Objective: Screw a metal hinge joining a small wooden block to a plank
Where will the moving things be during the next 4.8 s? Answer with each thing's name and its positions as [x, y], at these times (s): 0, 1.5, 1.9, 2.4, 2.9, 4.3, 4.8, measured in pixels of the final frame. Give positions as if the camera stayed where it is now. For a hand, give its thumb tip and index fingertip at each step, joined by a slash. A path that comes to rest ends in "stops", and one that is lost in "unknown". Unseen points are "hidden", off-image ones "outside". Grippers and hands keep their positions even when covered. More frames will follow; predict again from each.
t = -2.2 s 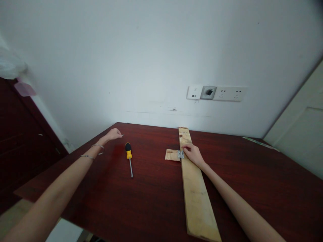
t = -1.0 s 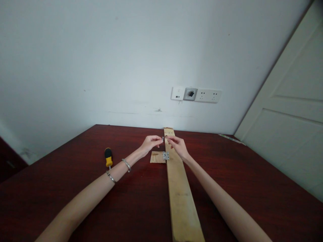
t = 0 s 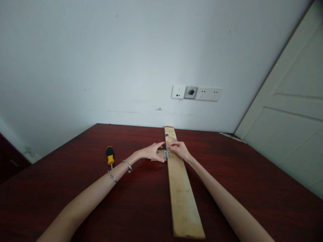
left hand: [163, 163]/[166, 143] [163, 162]/[165, 140] [163, 162]/[165, 141] [163, 161]/[164, 141] [163, 161]/[165, 143] [139, 144]/[141, 141] [110, 148]/[108, 146]
right hand: [167, 147]/[168, 147] [164, 156]/[164, 154] [164, 156]/[164, 154] [164, 156]/[164, 155] [164, 156]/[164, 155] [170, 145]/[167, 144] [167, 147]/[164, 147]

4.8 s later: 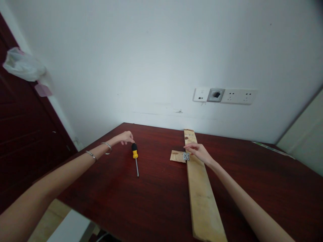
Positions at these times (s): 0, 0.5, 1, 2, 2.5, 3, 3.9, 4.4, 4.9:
yellow and black screwdriver: [135, 155] [136, 155] [141, 151] [187, 139] [193, 133] [191, 128] stops
left hand: [134, 144]/[132, 142] [141, 145]/[136, 146] [143, 139]/[142, 140] [191, 124]/[191, 118] [188, 120]/[186, 112] [176, 141]/[175, 139] [178, 165]/[181, 150] stops
right hand: [187, 149]/[184, 149] [187, 150]/[184, 150] [188, 147]/[185, 146] [188, 134]/[190, 126] [191, 127]/[194, 121] stops

